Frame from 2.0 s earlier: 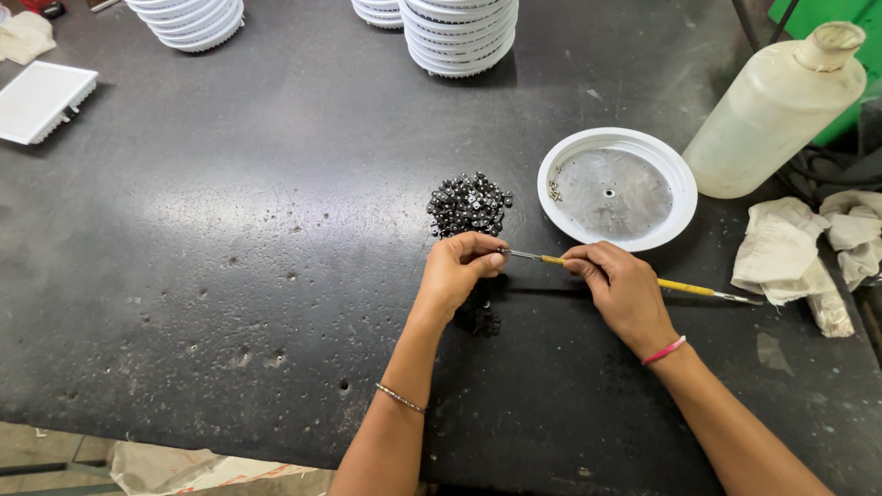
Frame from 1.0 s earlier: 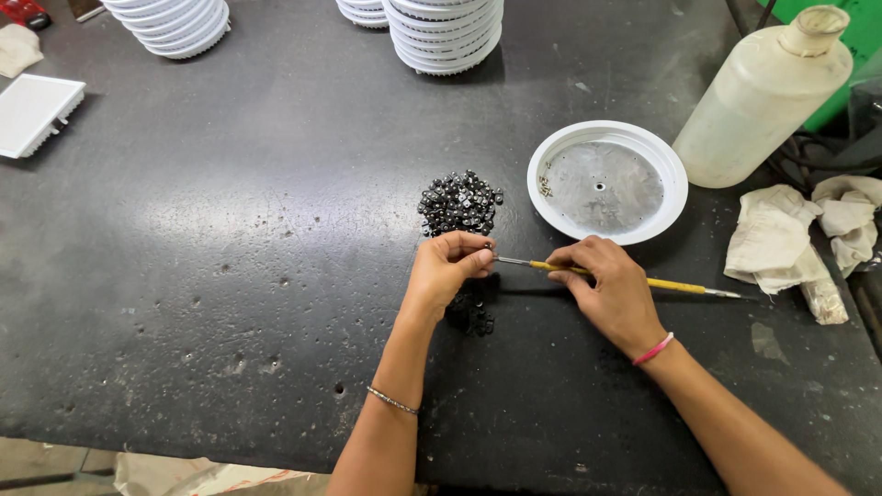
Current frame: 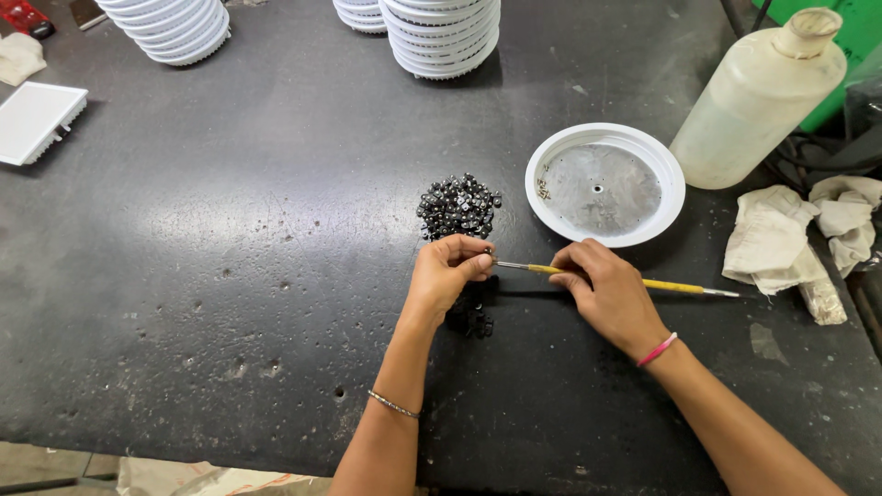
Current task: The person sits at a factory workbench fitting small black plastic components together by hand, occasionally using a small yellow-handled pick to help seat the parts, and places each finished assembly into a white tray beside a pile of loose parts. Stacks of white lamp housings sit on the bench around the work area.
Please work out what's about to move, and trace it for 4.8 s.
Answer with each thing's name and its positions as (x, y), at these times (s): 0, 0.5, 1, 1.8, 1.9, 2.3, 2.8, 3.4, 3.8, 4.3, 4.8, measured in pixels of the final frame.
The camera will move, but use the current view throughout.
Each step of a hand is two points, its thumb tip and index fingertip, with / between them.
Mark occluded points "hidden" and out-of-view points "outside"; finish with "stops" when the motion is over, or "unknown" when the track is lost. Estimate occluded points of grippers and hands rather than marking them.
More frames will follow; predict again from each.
yellow-handled pick: (619, 280) (622, 280) (621, 281) (624, 282) (622, 283) (631, 306) (622, 308) stops
small black plastic component: (491, 254) (489, 250) (488, 251) (489, 249) (484, 244) (469, 235) hidden hidden hidden hidden hidden
left hand: (488, 257)/(490, 248) (487, 254)/(489, 246) (485, 256)/(486, 246) (488, 254)/(491, 245) (480, 248)/(487, 237) (462, 236)/(472, 221) (461, 229)/(458, 217) (505, 287)/(493, 278) (492, 242)/(487, 240) (481, 231)/(482, 223) (502, 246)/(500, 233)
right hand: (558, 277)/(563, 267) (554, 275)/(558, 264) (553, 279)/(560, 264) (564, 270)/(560, 269) (561, 266)/(558, 265) (558, 273)/(568, 261) (559, 273)/(568, 257) (551, 268)/(557, 258) (567, 191)/(567, 183) (554, 182)/(551, 174) (526, 233)/(531, 227)

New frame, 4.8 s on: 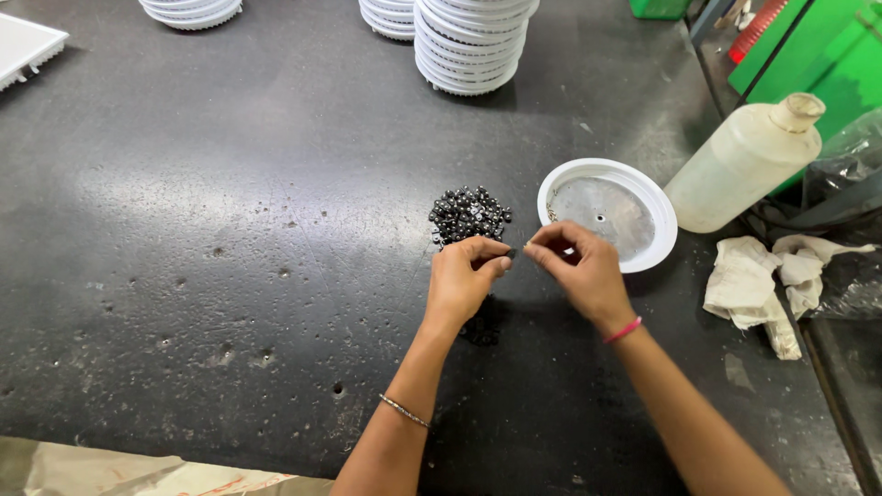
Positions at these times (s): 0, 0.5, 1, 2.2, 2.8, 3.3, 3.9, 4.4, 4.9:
small black plastic component: (511, 252) (518, 267) (523, 277) hidden hidden hidden hidden hidden hidden
small black plastic component: hidden hidden hidden (501, 231) (501, 236) (497, 239) (498, 239) (513, 256) (526, 268)
left hand: (506, 261)/(505, 248) (512, 272)/(507, 264) (513, 278)/(516, 267) (493, 233)/(495, 229) (496, 244)/(502, 228) (491, 243)/(496, 228) (494, 248)/(496, 235) (510, 264)/(506, 257) (522, 277)/(519, 272)
right hand: (532, 251)/(536, 246) (528, 275)/(529, 269) (531, 280)/(527, 271) (552, 208)/(549, 204) (571, 210)/(574, 204) (559, 210)/(555, 206) (560, 206)/(564, 204) (547, 261)/(539, 254) (538, 272)/(536, 267)

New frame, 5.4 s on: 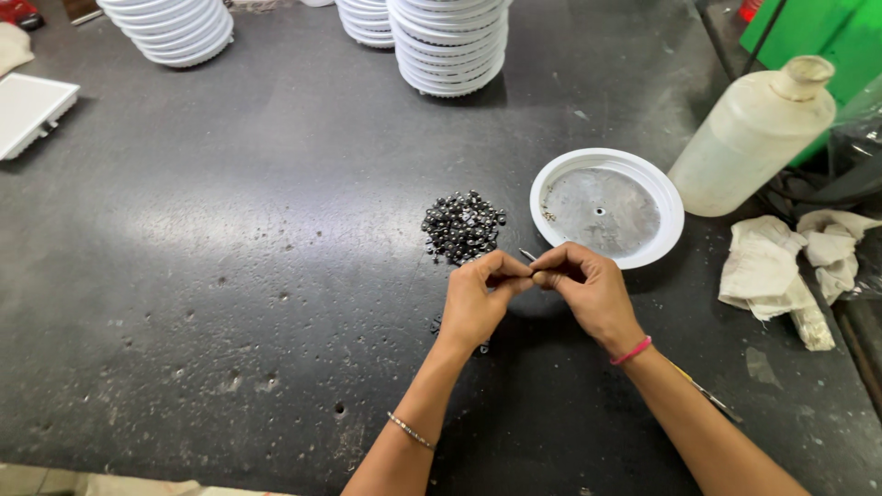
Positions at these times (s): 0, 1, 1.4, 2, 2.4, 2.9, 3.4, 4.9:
small black plastic component: hidden hidden hidden hidden (485, 238) (496, 240) (509, 254) (521, 258)
left hand: (526, 281)/(524, 272) (471, 280)/(469, 270) (485, 278)/(484, 272) (485, 258)/(495, 248) (475, 238)/(485, 235) (489, 246)/(492, 234) (504, 260)/(505, 251) (512, 266)/(511, 257)
right hand: (540, 274)/(535, 265) (493, 309)/(483, 293) (498, 310)/(494, 295) (556, 211)/(553, 201) (556, 181)/(557, 180) (552, 196)/(556, 190) (543, 246)/(537, 236) (527, 264)/(521, 255)

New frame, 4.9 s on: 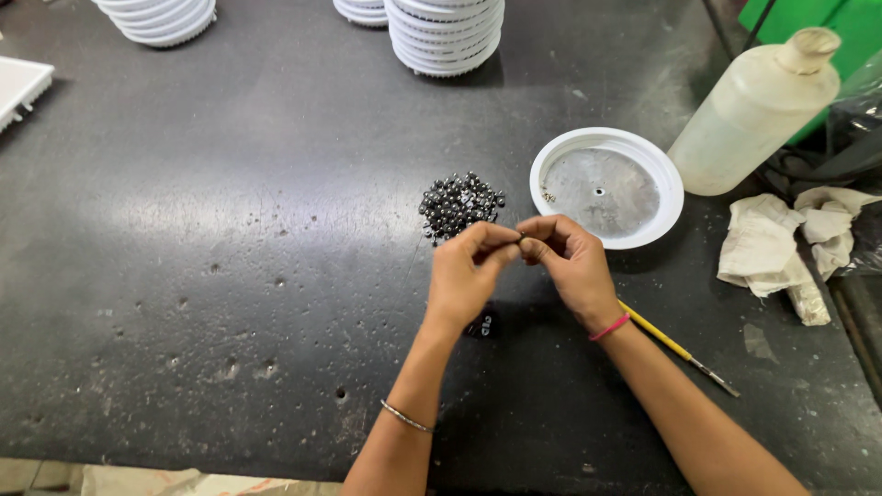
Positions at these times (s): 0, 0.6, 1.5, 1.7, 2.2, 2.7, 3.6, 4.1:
small black plastic component: hidden hidden (481, 211) (492, 217) (511, 234) (516, 240) hidden hidden
left hand: (511, 248)/(510, 239) (459, 211)/(458, 203) (476, 218)/(481, 203) (487, 227)/(490, 212) (506, 241)/(504, 236) (512, 248)/(507, 242) (458, 222)/(455, 205) (444, 218)/(442, 203)
right hand: (525, 245)/(519, 237) (483, 292)/(478, 289) (552, 191)/(552, 187) (563, 180)/(566, 174) (530, 237)/(525, 231) (525, 244)/(525, 237) (525, 238)/(522, 229) (514, 285)/(509, 273)

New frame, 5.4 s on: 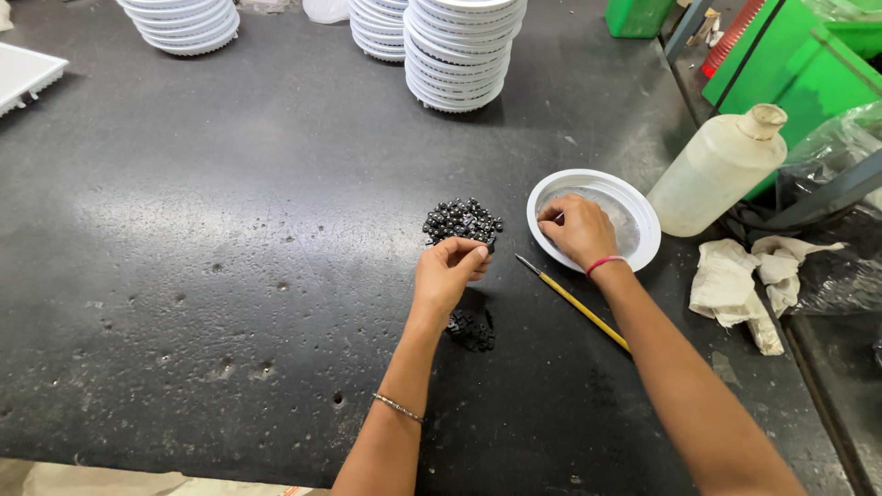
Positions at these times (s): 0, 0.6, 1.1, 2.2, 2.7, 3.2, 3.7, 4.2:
small black plastic component: (489, 248) (509, 259) (512, 263) hidden hidden hidden hidden hidden
small black plastic component: hidden hidden hidden (491, 244) (483, 235) (478, 247) (498, 259) (513, 263)
left hand: (482, 249)/(485, 250) (499, 263)/(501, 262) (507, 270)/(505, 266) (487, 246)/(485, 243) (478, 241)/(481, 235) (474, 251)/(478, 251) (494, 264)/(496, 257) (510, 269)/(508, 265)
right hand: (544, 227)/(543, 223) (524, 258)/(524, 255) (521, 264)/(528, 257) (556, 219)/(555, 212) (543, 219)/(546, 216) (525, 261)/(522, 256) (523, 264)/(519, 262) (521, 268)/(522, 264)

